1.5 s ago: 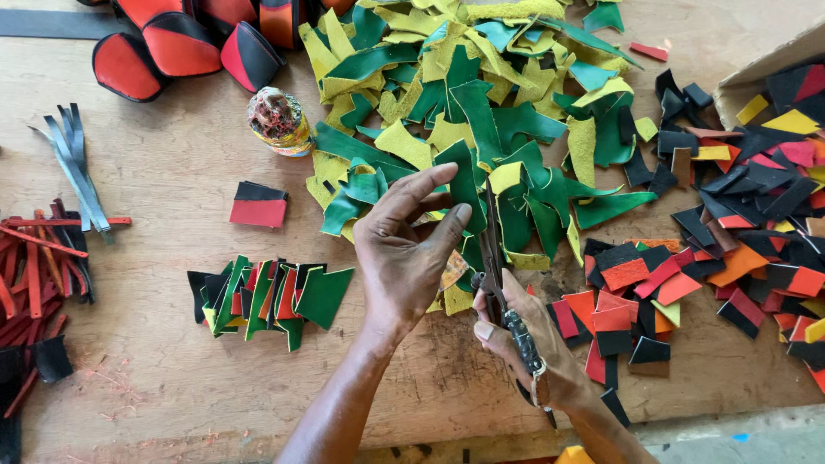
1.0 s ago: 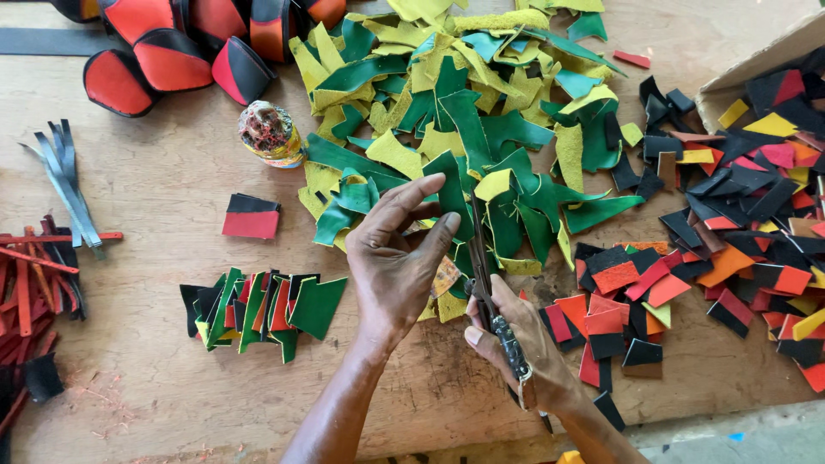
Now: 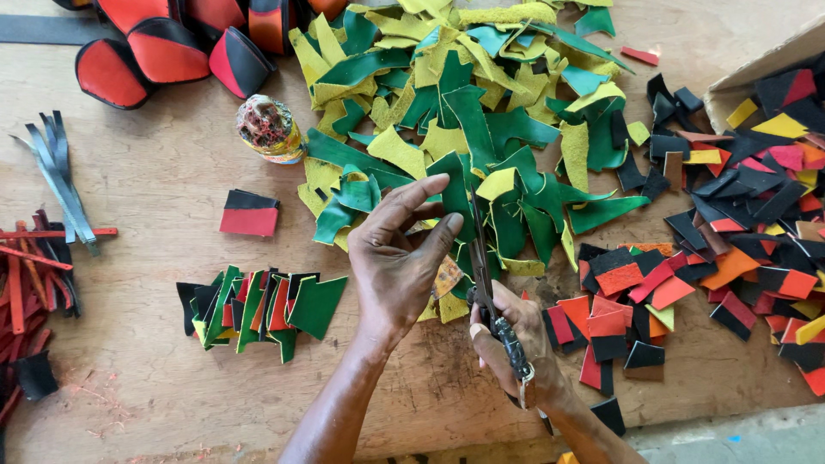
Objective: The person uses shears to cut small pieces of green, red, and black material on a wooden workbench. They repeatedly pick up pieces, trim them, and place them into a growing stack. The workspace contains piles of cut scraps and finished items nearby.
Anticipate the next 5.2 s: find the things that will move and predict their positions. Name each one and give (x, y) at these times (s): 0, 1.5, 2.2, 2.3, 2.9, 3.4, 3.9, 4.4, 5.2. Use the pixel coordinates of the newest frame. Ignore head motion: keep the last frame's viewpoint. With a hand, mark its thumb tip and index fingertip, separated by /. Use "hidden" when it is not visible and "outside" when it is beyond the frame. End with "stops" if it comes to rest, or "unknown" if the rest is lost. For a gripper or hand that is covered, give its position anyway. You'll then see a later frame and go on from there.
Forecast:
black-handled metal shears: (483, 284) (489, 278) (488, 277) (488, 277) (499, 275) (520, 252) (536, 215) stops
small green leather piece: (451, 191) (464, 205) (465, 209) (466, 209) (489, 225) (487, 229) (500, 243) (434, 279) (454, 232)
rusty brown rectangular template: (446, 276) (446, 276) (446, 276) (446, 276) (446, 276) (446, 276) (446, 276) (446, 276) (443, 259)
black and orange leather piece: hidden hidden hidden hidden hidden hidden (404, 244) (404, 244) (446, 229)
left hand: (458, 224)/(442, 179) (470, 236)/(457, 186) (470, 237)/(458, 188) (471, 237)/(459, 188) (489, 254)/(480, 202) (487, 256)/(472, 205) (483, 273)/(476, 217) (399, 247)/(356, 228) (432, 252)/(432, 224)
right hand: (473, 319)/(473, 312) (468, 322)/(473, 293) (470, 308)/(475, 304) (471, 306)/(475, 304) (477, 297)/(480, 295) (503, 270)/(531, 263) (492, 256)/(492, 220) (451, 278)/(458, 271) (460, 232)/(464, 227)

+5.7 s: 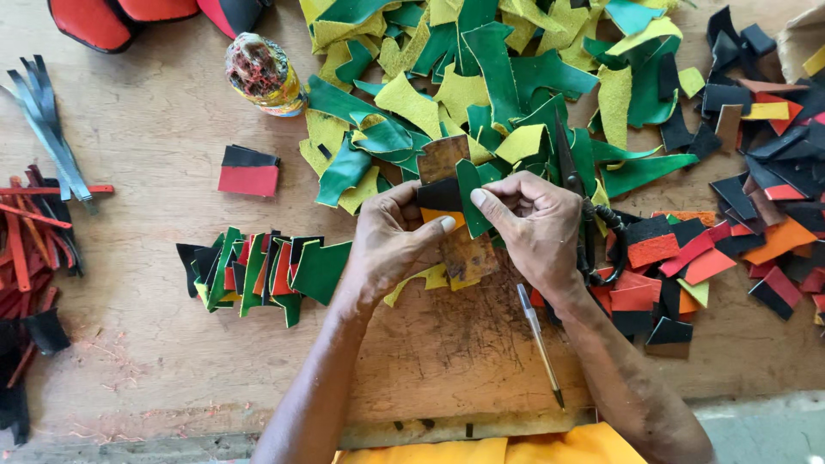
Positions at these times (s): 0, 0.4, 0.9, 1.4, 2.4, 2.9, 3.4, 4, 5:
small green leather piece: (472, 198) (464, 203) (463, 192) (450, 193) (454, 199) (449, 198) (486, 182) (451, 206) (310, 245)
rusty brown rectangular template: (459, 240) (451, 241) (449, 235) (440, 239) (441, 245) (440, 244) (450, 227) (438, 211) (438, 211)
black and orange leather piece: (441, 206) (432, 205) (431, 206) (416, 208) (420, 213) (417, 214) (433, 202) (427, 215) (293, 258)
left hand: (452, 221)/(451, 192) (452, 209)/(447, 192) (449, 207)/(449, 191) (439, 206)/(435, 187) (446, 212)/(437, 189) (438, 211)/(432, 190) (440, 204)/(419, 169) (434, 195)/(433, 185) (344, 292)/(334, 259)
right hand: (477, 191)/(482, 192) (471, 195)/(475, 192) (484, 213)/(483, 189) (526, 174)/(514, 160) (502, 185)/(487, 169) (528, 173)/(499, 168) (474, 217)/(483, 191) (456, 212)/(457, 183) (307, 244)/(282, 227)

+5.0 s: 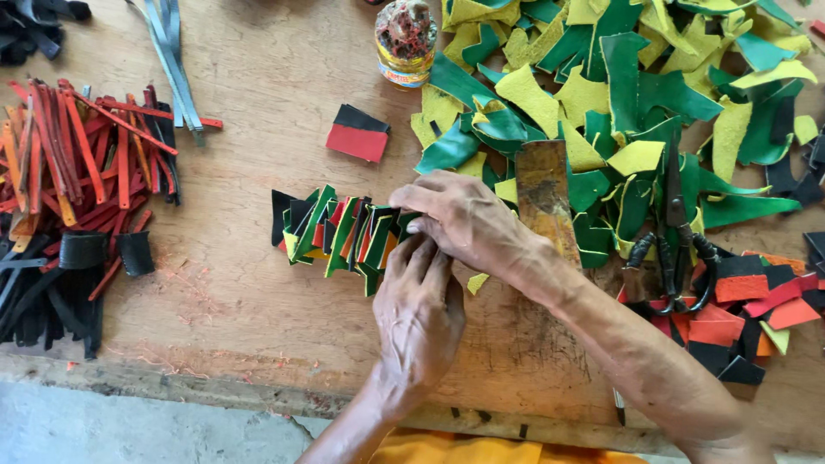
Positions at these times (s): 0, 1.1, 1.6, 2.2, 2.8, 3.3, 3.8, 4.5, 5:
black-handled metal shears: (675, 213) (689, 209) (666, 169) stops
small green leather piece: (405, 226) (389, 255) stops
rusty brown rectangular template: (547, 200) (547, 200) (579, 180) (561, 176) (564, 173) (588, 223) (585, 224) (590, 192) (582, 237)
black and orange leather piece: (394, 235) (370, 252) stops
black and red leather piece: hidden hidden hidden (785, 257) (606, 190) (586, 190) (589, 192) (585, 208) (590, 211)
left hand: (446, 277)/(444, 243) (580, 292)/(627, 259) (606, 275)/(625, 259) (573, 229)/(546, 158) (555, 202)/(546, 160) (571, 228)/(578, 174) (583, 217)/(573, 179) (570, 212)/(581, 189) (575, 213)/(573, 192)
right hand: (415, 223)/(397, 202) (675, 268)/(722, 235) (738, 276)/(788, 250) outside (638, 193)/(634, 178) (617, 193)/(615, 180) (616, 197)/(619, 190) (601, 203)/(630, 194) (615, 205)/(629, 189)

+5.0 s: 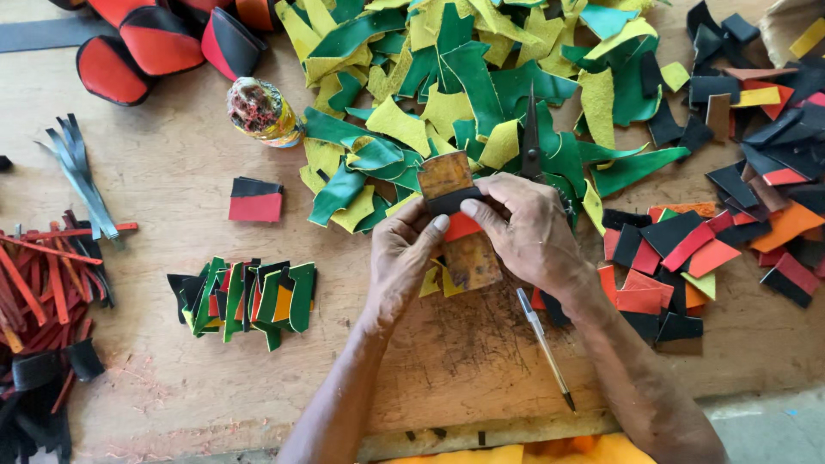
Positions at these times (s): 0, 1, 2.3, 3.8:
rusty brown rectangular template: (463, 238) (450, 196) (462, 234) (464, 242)
black and red leather piece: (455, 214) (479, 217) (448, 212) (447, 219)

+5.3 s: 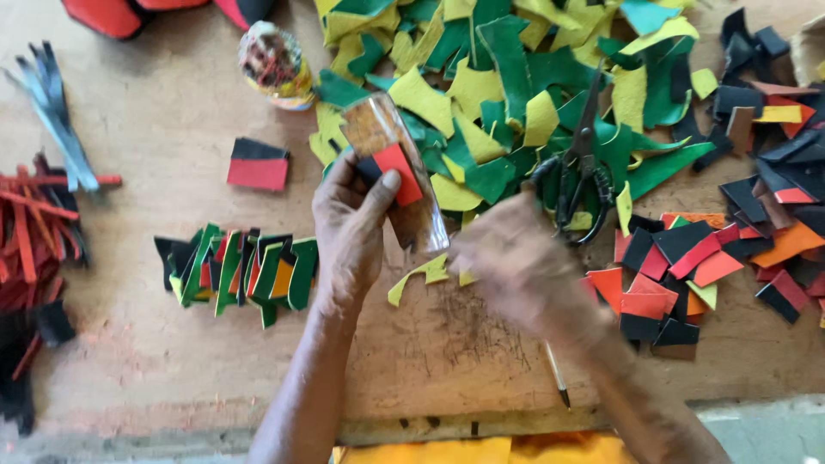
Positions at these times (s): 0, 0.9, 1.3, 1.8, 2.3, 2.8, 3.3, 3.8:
black-handled metal shears: (583, 144) (583, 144) (592, 140) (466, 214) stops
rusty brown rectangular template: (400, 180) (418, 195) (425, 208) (420, 204) (420, 200) (423, 194) (423, 193) (437, 209)
black and red leather piece: (391, 175) (407, 186) (415, 196) (408, 194) (408, 187) (410, 184) (410, 186) (428, 202)
long pointed green leather scrap: hidden hidden hidden hidden hidden outside (499, 133) (501, 183)
left hand: (393, 177)/(381, 148) (413, 183)/(406, 155) (422, 193)/(417, 166) (416, 193)/(409, 167) (415, 185)/(409, 162) (418, 180)/(412, 159) (417, 184)/(409, 161) (436, 198)/(434, 171)
right hand: (481, 273)/(456, 257) (519, 238)/(515, 236) (559, 201)/(599, 170) (498, 183)/(509, 165) (475, 120)/(486, 75) outside (542, 123)/(538, 114) (502, 185)/(508, 127)

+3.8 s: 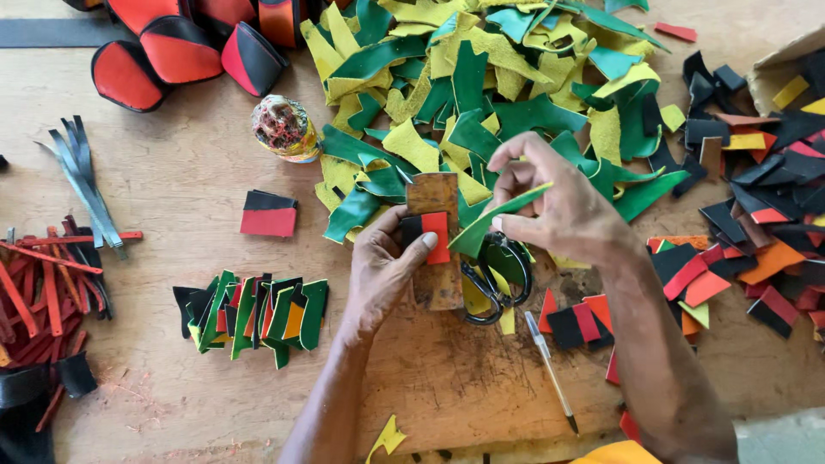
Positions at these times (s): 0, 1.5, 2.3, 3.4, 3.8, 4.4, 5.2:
rusty brown rectangular template: (436, 245) (428, 264) (432, 268) (432, 269) (430, 268) (427, 260) (420, 250)
black and red leather piece: (427, 238) (412, 235) (417, 238) (417, 235) (413, 237) (412, 235) (406, 231)
long pointed green leather scrap: (492, 219) (439, 213) (441, 214) (444, 209) (442, 211) (467, 213) (480, 254)
left hand: (434, 235)/(430, 210) (436, 235)/(419, 211) (435, 235)/(423, 212) (440, 235)/(424, 206) (438, 236)/(422, 206) (433, 232)/(417, 203) (421, 221)/(367, 175)
right hand: (493, 220)/(494, 169) (463, 222)/(456, 197) (454, 231)/(452, 210) (452, 229)/(450, 215) (487, 195)/(467, 195) (494, 224)/(481, 204) (483, 226)/(478, 206)

